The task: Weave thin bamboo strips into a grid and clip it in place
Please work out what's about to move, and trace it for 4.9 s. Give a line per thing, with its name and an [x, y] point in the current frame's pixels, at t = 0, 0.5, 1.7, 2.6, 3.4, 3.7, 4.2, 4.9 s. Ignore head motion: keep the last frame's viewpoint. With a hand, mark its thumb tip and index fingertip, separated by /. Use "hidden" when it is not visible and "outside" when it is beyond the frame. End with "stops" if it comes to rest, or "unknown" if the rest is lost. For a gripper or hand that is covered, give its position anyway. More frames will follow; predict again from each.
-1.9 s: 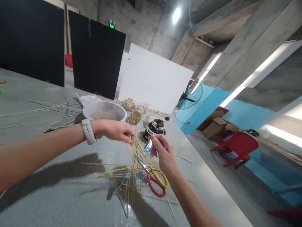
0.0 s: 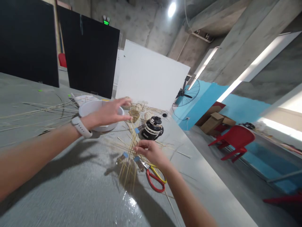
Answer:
woven bamboo strip grid: [132, 151] [132, 143] [124, 154] [123, 132] [131, 148] [126, 163] [115, 167] [109, 171]
blue binder clip: [137, 131] [149, 132] [131, 138] [133, 118] [130, 132] [112, 148] hidden hidden
blue binder clip: [125, 155] [123, 142] [119, 148] [116, 133] [125, 157] [126, 175] [118, 176] [115, 180]
blue binder clip: [137, 160] [129, 155] [119, 162] [126, 140] [138, 152] [135, 159] [124, 162] [120, 165]
left hand: [131, 118]/[133, 104] [119, 146]/[123, 138] [117, 143]/[121, 145] [116, 133]/[115, 130] [113, 185]/[117, 184] [125, 157]/[130, 142] [126, 157]/[123, 159] [126, 155]/[123, 157]
right hand: [133, 148]/[136, 153] [139, 141]/[135, 145] [128, 139]/[127, 136] [123, 196]/[118, 187] [148, 142]/[141, 144] [141, 142]/[134, 151] [131, 155]/[132, 160] [124, 157]/[128, 162]

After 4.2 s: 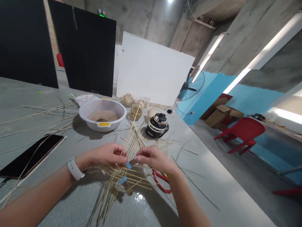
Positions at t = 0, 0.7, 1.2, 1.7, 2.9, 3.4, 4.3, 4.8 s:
woven bamboo strip grid: [119, 172] [114, 175] [112, 174] [113, 174] [113, 177] [113, 176] [110, 174] [108, 179]
blue binder clip: [123, 181] [120, 185] [119, 183] [119, 184] [120, 187] [119, 187] [117, 181] [115, 189]
blue binder clip: [129, 165] [124, 168] [124, 167] [126, 163] [126, 150] [128, 149] [147, 171] hidden
left hand: [130, 160]/[127, 162] [131, 158]/[128, 160] [128, 157]/[125, 159] [127, 157]/[124, 159] [130, 159]/[127, 164] [130, 158]/[126, 162] [126, 154]/[121, 158] [123, 159]/[120, 162]
right hand: [136, 158]/[137, 162] [129, 160]/[133, 165] [128, 159]/[130, 164] [131, 155]/[134, 162] [132, 143]/[137, 150] [134, 142]/[139, 150] [137, 155]/[137, 161] [125, 172]/[128, 177]

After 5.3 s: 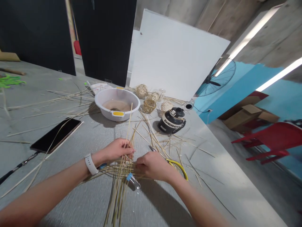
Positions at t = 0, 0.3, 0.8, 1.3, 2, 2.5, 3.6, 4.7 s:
woven bamboo strip grid: [123, 170] [123, 169] [122, 168] [124, 166] [122, 169] [123, 172] [118, 180] [120, 179]
blue binder clip: [130, 178] [130, 180] [131, 175] [133, 176] [131, 177] [131, 180] [124, 195] [124, 195]
left hand: [136, 152]/[133, 154] [136, 151]/[132, 154] [134, 147]/[131, 151] [132, 153]/[135, 150] [129, 156]/[129, 152] [121, 167]/[120, 163] [95, 205]/[112, 197] [91, 216]/[101, 211]
right hand: [139, 166]/[141, 171] [136, 161]/[135, 165] [135, 158]/[134, 162] [136, 159]/[136, 162] [134, 162]/[132, 164] [132, 166]/[134, 170] [129, 174]/[132, 177] [131, 173]/[132, 178]

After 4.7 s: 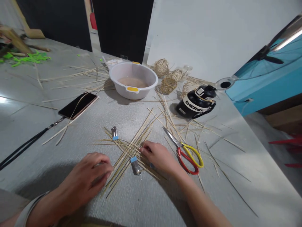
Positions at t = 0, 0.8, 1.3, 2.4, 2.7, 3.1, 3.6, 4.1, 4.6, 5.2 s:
left hand: [105, 173]/[113, 172] [113, 182]/[108, 186] [112, 181]/[110, 187] [108, 183]/[110, 186] [108, 184]/[107, 191] [100, 176]/[104, 173] [95, 188]/[108, 180] [113, 152]/[113, 145] [136, 148]/[137, 141] [145, 142]/[141, 144]
right hand: [142, 149]/[143, 153] [142, 149]/[143, 153] [133, 157]/[143, 154] [130, 160]/[142, 152] [129, 160]/[142, 152] [129, 159]/[142, 154] [129, 160]/[142, 154] [131, 163]/[142, 154] [137, 158]/[146, 149] [145, 149]/[142, 152]

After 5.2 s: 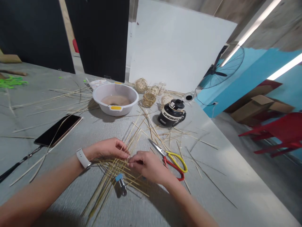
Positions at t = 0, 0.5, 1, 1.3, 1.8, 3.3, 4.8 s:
woven bamboo strip grid: [117, 168] [116, 170] [114, 169] [114, 171] [112, 161] [117, 164] [119, 156]
blue binder clip: hidden hidden hidden hidden hidden [96, 146] [98, 154]
blue binder clip: [120, 180] [118, 182] [116, 181] [118, 181] [119, 169] [124, 172] [128, 162]
blue binder clip: hidden [143, 180] [143, 180] [143, 180] [132, 157] [128, 158] [129, 149]
left hand: [130, 158]/[127, 160] [130, 159]/[129, 161] [129, 160]/[125, 160] [131, 159]/[126, 160] [127, 149]/[124, 150] [130, 149]/[126, 150] [124, 140]/[120, 138]
right hand: [131, 165]/[129, 168] [131, 166]/[131, 170] [131, 167]/[130, 172] [132, 169]/[129, 176] [136, 153]/[133, 152] [134, 151]/[134, 154] [125, 143]/[129, 144]

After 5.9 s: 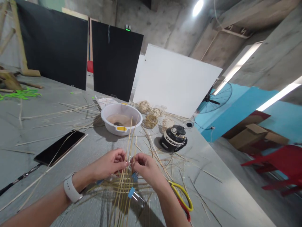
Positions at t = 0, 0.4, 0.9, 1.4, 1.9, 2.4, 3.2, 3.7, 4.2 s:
woven bamboo strip grid: [125, 184] [124, 184] [122, 184] [123, 190] [125, 192] [123, 189] [121, 189] [122, 188] [125, 192]
blue binder clip: [100, 182] [99, 182] [99, 179] [97, 189] [99, 192] [99, 188] [96, 189] [98, 187] [98, 196]
blue binder clip: [133, 194] [132, 193] [130, 194] [132, 199] [133, 200] [131, 197] [130, 198] [129, 199] [134, 202]
blue binder clip: [135, 177] [135, 176] [134, 177] [133, 181] [135, 182] [133, 180] [131, 182] [132, 182] [134, 184]
left hand: [132, 164]/[126, 163] [132, 164]/[126, 163] [130, 165]/[125, 165] [128, 174]/[127, 169] [127, 168]/[128, 170] [128, 163]/[126, 166] [126, 163]/[127, 163] [126, 164]/[126, 162] [128, 167]/[128, 158]
right hand: [133, 165]/[133, 166] [133, 164]/[132, 165] [131, 163]/[130, 161] [129, 166]/[126, 164] [130, 165]/[125, 167] [129, 163]/[125, 163] [130, 162]/[131, 167] [130, 165]/[131, 165] [130, 166]/[131, 169]

